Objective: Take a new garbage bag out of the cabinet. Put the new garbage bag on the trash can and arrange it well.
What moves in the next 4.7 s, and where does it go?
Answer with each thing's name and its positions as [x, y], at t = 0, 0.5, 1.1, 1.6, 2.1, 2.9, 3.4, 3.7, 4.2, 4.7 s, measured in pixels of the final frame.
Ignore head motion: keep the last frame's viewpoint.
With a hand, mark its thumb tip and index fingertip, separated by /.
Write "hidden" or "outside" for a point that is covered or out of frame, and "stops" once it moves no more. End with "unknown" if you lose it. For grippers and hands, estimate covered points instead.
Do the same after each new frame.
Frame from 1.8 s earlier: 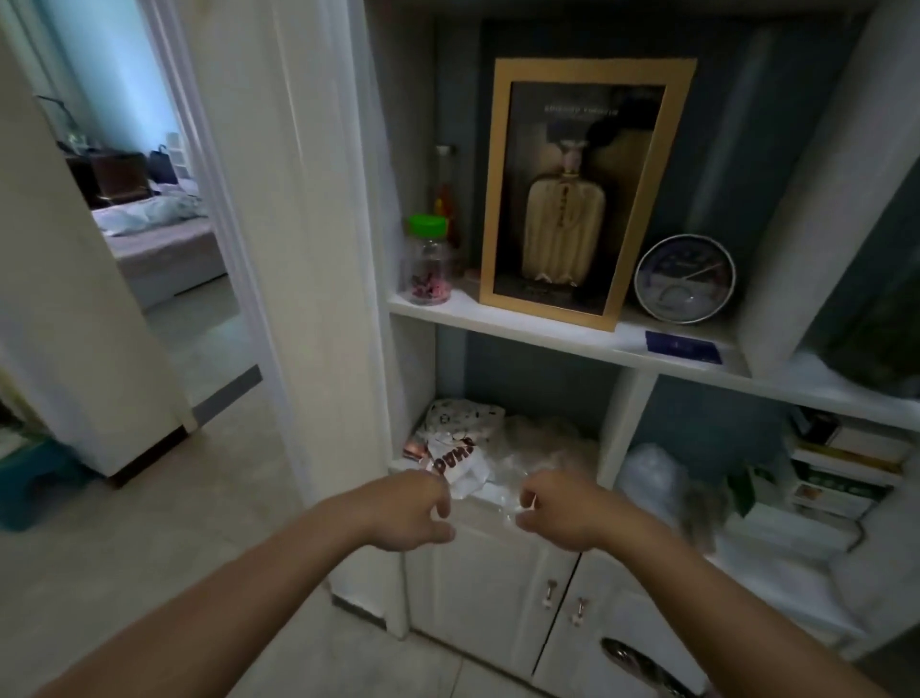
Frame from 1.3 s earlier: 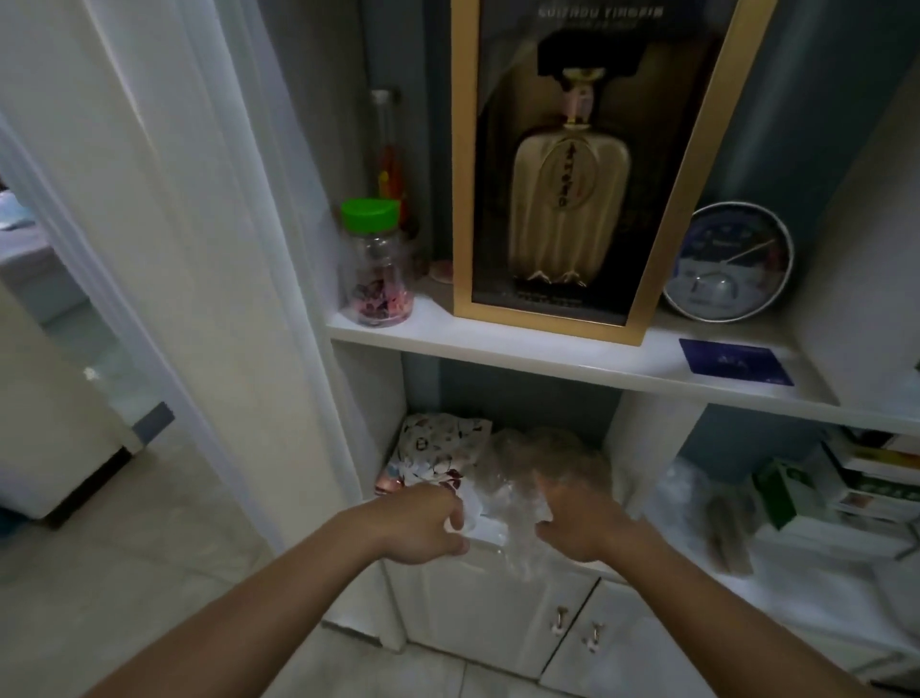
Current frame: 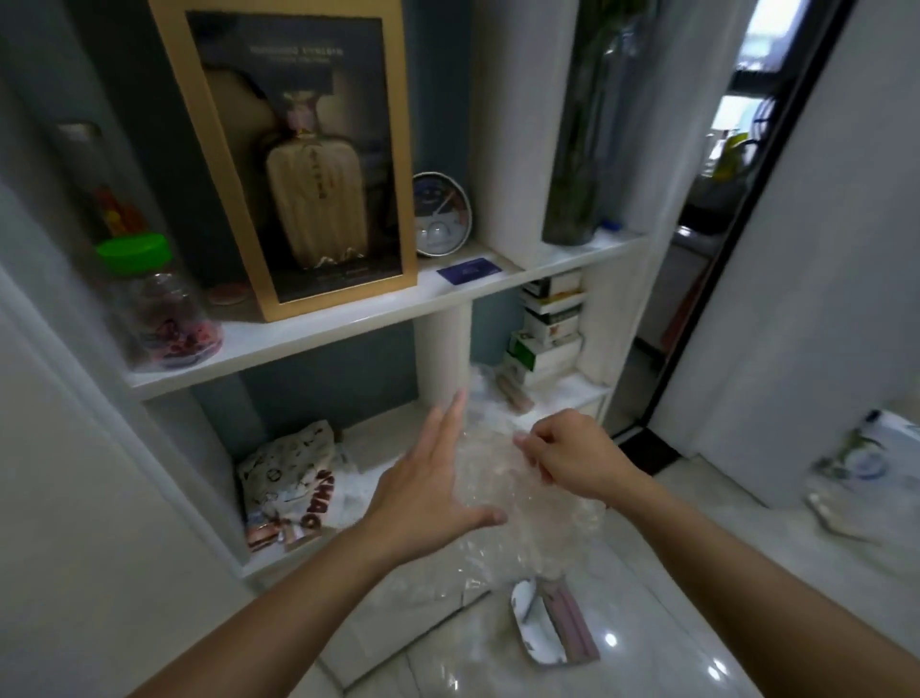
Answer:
clear plastic garbage bag: [520, 511] outside outside outside outside outside outside outside outside outside
left hand: [514, 512]/[464, 385] [856, 591]/[867, 638] outside outside outside outside outside outside outside outside
right hand: [517, 428]/[538, 471] outside outside outside outside outside outside outside outside outside

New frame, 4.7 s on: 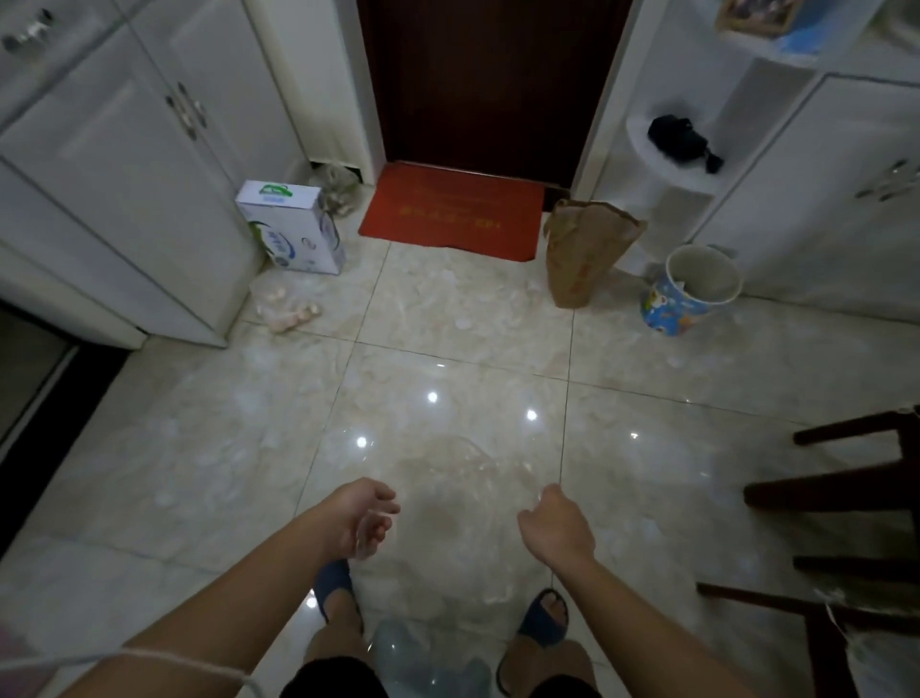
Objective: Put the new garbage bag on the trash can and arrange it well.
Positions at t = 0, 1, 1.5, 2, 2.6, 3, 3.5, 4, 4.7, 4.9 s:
clear plastic garbage bag: [453, 525] [446, 514] [416, 548] [395, 582] [415, 536] [415, 539] [427, 535] [440, 545] [431, 540] [433, 538]
left hand: [391, 498]/[401, 516] [417, 497]/[414, 507] [398, 517]/[394, 533] [376, 528]/[376, 544] [382, 507]/[382, 521] [384, 507]/[388, 516] [383, 494]/[388, 479] [413, 534]/[422, 521] [435, 600]/[445, 536] [448, 577]/[448, 531]
right hand: [528, 507]/[540, 497] [492, 505]/[497, 516] [416, 539]/[405, 528] [456, 542]/[498, 510] [471, 529]/[479, 521] [453, 522]/[456, 523] [481, 492]/[483, 493] [480, 509]/[475, 523] [489, 506]/[483, 518] [484, 508]/[483, 512]

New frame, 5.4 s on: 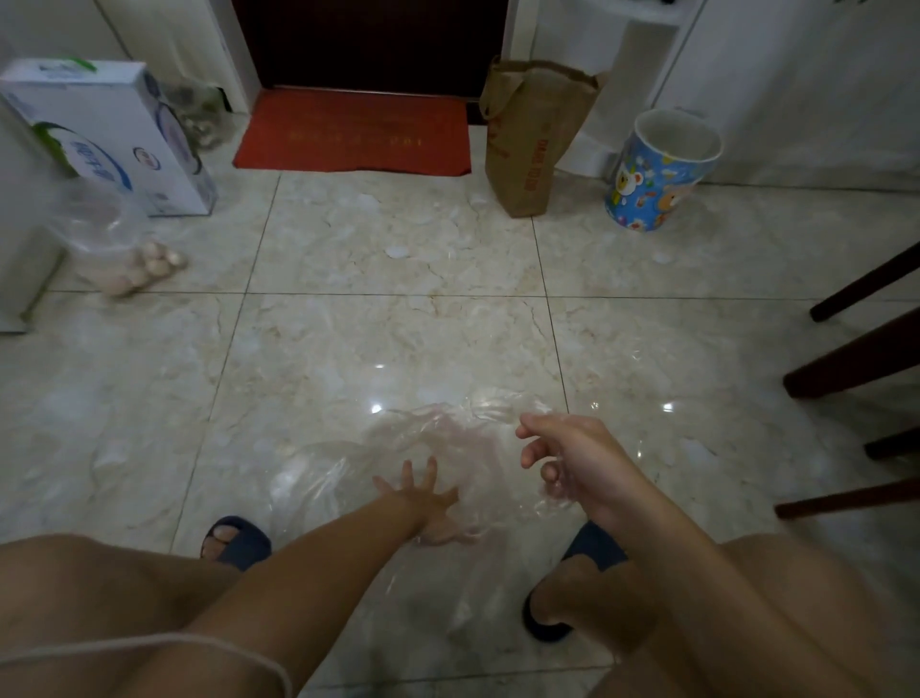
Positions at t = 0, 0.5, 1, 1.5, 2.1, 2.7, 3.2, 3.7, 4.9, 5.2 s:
clear plastic garbage bag: [424, 496] [446, 493] [416, 490] [411, 503] [422, 509] [418, 515] [410, 517] [420, 519] [426, 507] [428, 505]
left hand: [479, 538]/[457, 478] [479, 532]/[448, 480] [440, 496]/[441, 503] [455, 612]/[416, 565] [351, 620]/[357, 616] [321, 607]/[353, 605] [343, 598]/[325, 597] [351, 530]/[349, 529] [398, 428]/[408, 413] [393, 423]/[406, 407]
right hand: [521, 416]/[513, 435] [514, 426]/[515, 441] [456, 470]/[448, 456] [496, 483]/[491, 469] [496, 573]/[485, 576] [545, 661]/[516, 614] [511, 531]/[515, 541] [475, 490]/[466, 475] [468, 395]/[481, 410] [456, 386]/[479, 403]

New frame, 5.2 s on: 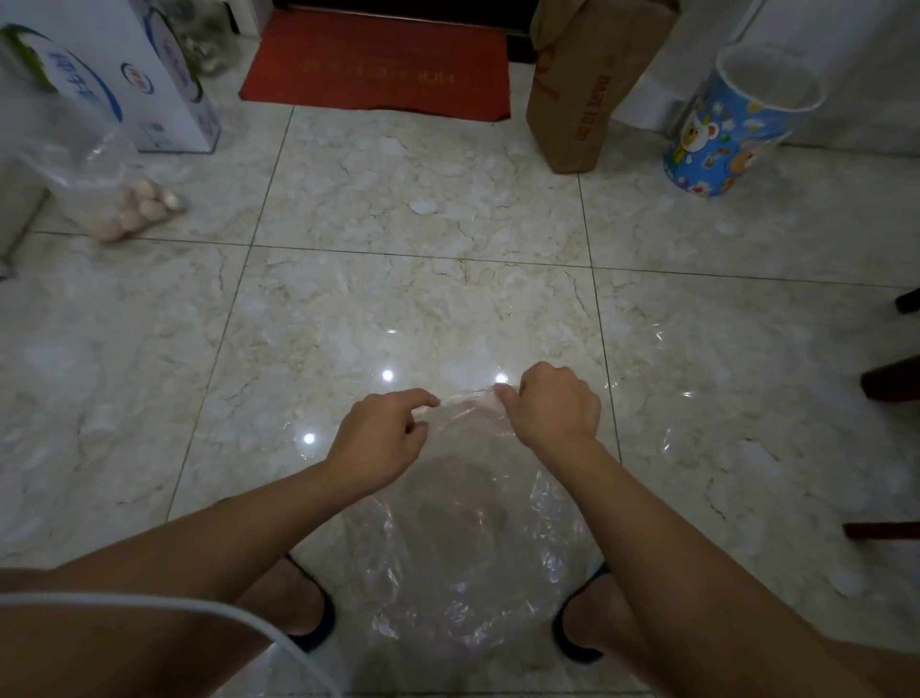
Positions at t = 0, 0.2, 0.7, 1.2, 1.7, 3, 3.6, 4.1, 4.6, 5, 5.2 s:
clear plastic garbage bag: [463, 521] [457, 522] [460, 522] [458, 530] [452, 541] [432, 539] [451, 526] [470, 512] [472, 525] [464, 497] [467, 498]
translucent faceted trash can: [463, 515] [458, 516] [460, 517] [459, 524] [453, 535] [439, 533] [454, 521] [472, 507] [474, 518] [467, 492] [470, 492]
left hand: [423, 417]/[440, 396] [417, 410]/[425, 389] [392, 422]/[376, 421] [393, 409]/[381, 425] [366, 425]/[374, 433] [315, 524]/[289, 536] [331, 526]/[334, 519] [343, 538]/[355, 525] [356, 564]/[356, 578] [341, 498]/[354, 494] [353, 481]/[347, 479]
right hand: [501, 374]/[528, 395] [497, 378]/[521, 402] [511, 395]/[514, 410] [503, 401]/[516, 442] [509, 410]/[520, 441] [525, 474]/[519, 455] [549, 480]/[539, 461] [570, 474]/[560, 459] [573, 473]/[563, 457] [572, 475]/[563, 464] [575, 478]/[566, 466]

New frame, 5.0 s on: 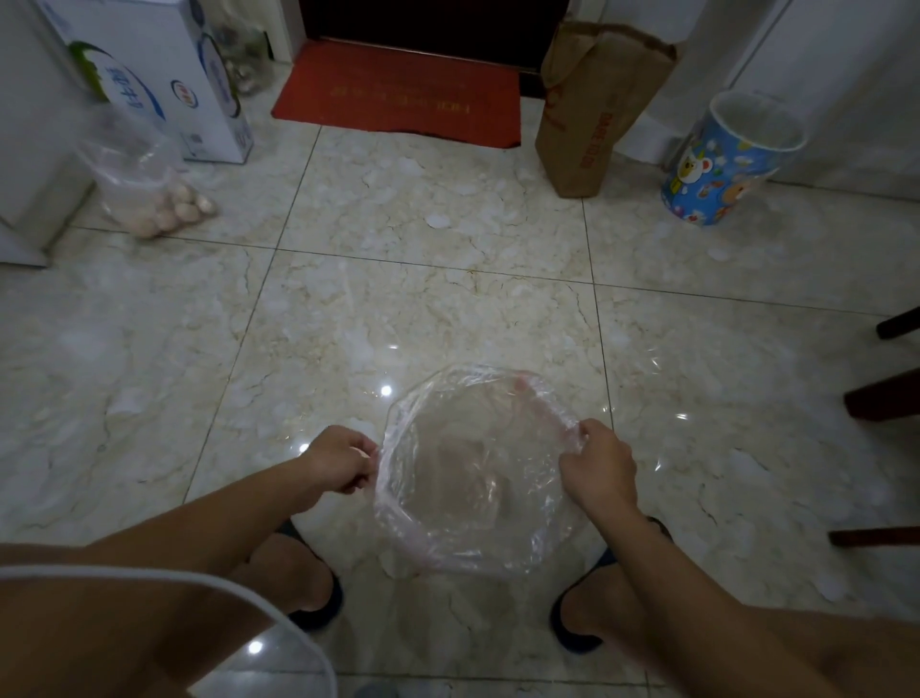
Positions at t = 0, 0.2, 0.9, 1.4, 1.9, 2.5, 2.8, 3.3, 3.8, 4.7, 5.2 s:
clear plastic garbage bag: [477, 472] [480, 473] [485, 462] [478, 463] [477, 464] [478, 463] [473, 460] [475, 460] [475, 460] stops
left hand: [364, 469]/[377, 466] [375, 454]/[371, 452] [369, 524]/[383, 526] [375, 497]/[376, 514] [373, 534]/[376, 538] [385, 439]/[378, 442] [364, 432]/[362, 439] [437, 387]/[402, 377] [392, 394]/[391, 401] [392, 406]/[402, 416] [483, 472]/[483, 444]
right hand: [576, 455]/[568, 446] [578, 458]/[570, 448] [577, 457]/[576, 448] [570, 458]/[571, 445] [572, 459]/[573, 448] [566, 454]/[574, 448] [569, 454]/[574, 451] [569, 452]/[573, 448] [568, 450]/[572, 447] [576, 417]/[569, 440] [576, 437]/[578, 435]

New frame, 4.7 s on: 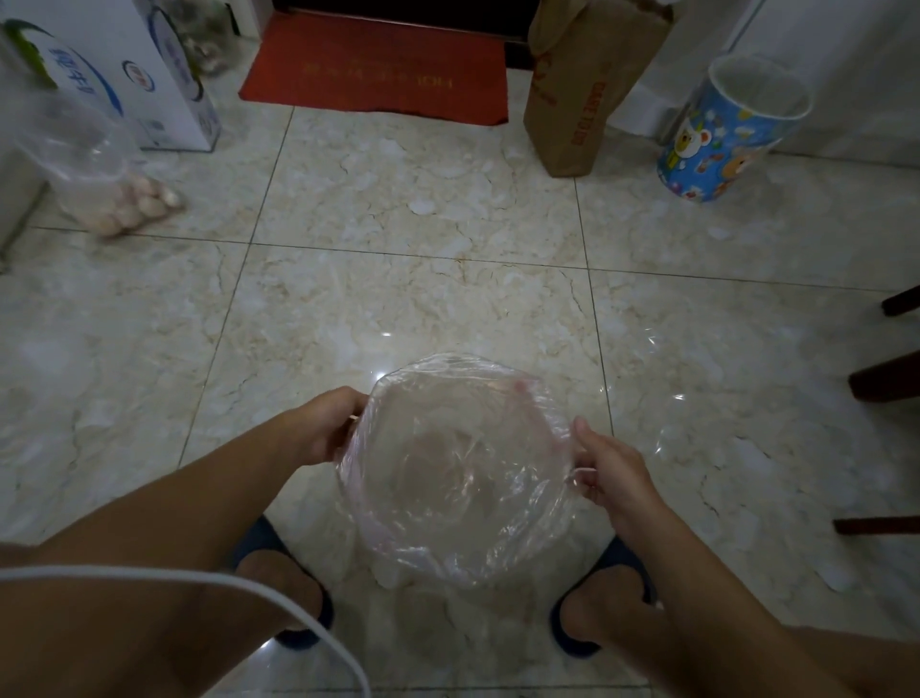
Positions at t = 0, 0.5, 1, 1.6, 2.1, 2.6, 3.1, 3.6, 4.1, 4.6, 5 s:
left hand: [371, 418]/[382, 429] [472, 488]/[472, 455] [488, 519]/[483, 447] [464, 517]/[470, 457] [452, 493]/[452, 482] [460, 453]/[453, 477] [469, 590]/[463, 550] [464, 584]/[464, 553] [461, 583]/[458, 557] [462, 586]/[458, 563] [446, 455]/[443, 415]
right hand: [571, 424]/[564, 448] [571, 443]/[573, 442] [570, 388]/[580, 380] [550, 396]/[537, 407] [536, 408]/[560, 367] [492, 540]/[510, 512] [560, 535]/[543, 521] [559, 510]/[563, 510] [587, 510]/[581, 506] [550, 496]/[544, 497] [618, 461]/[623, 450]

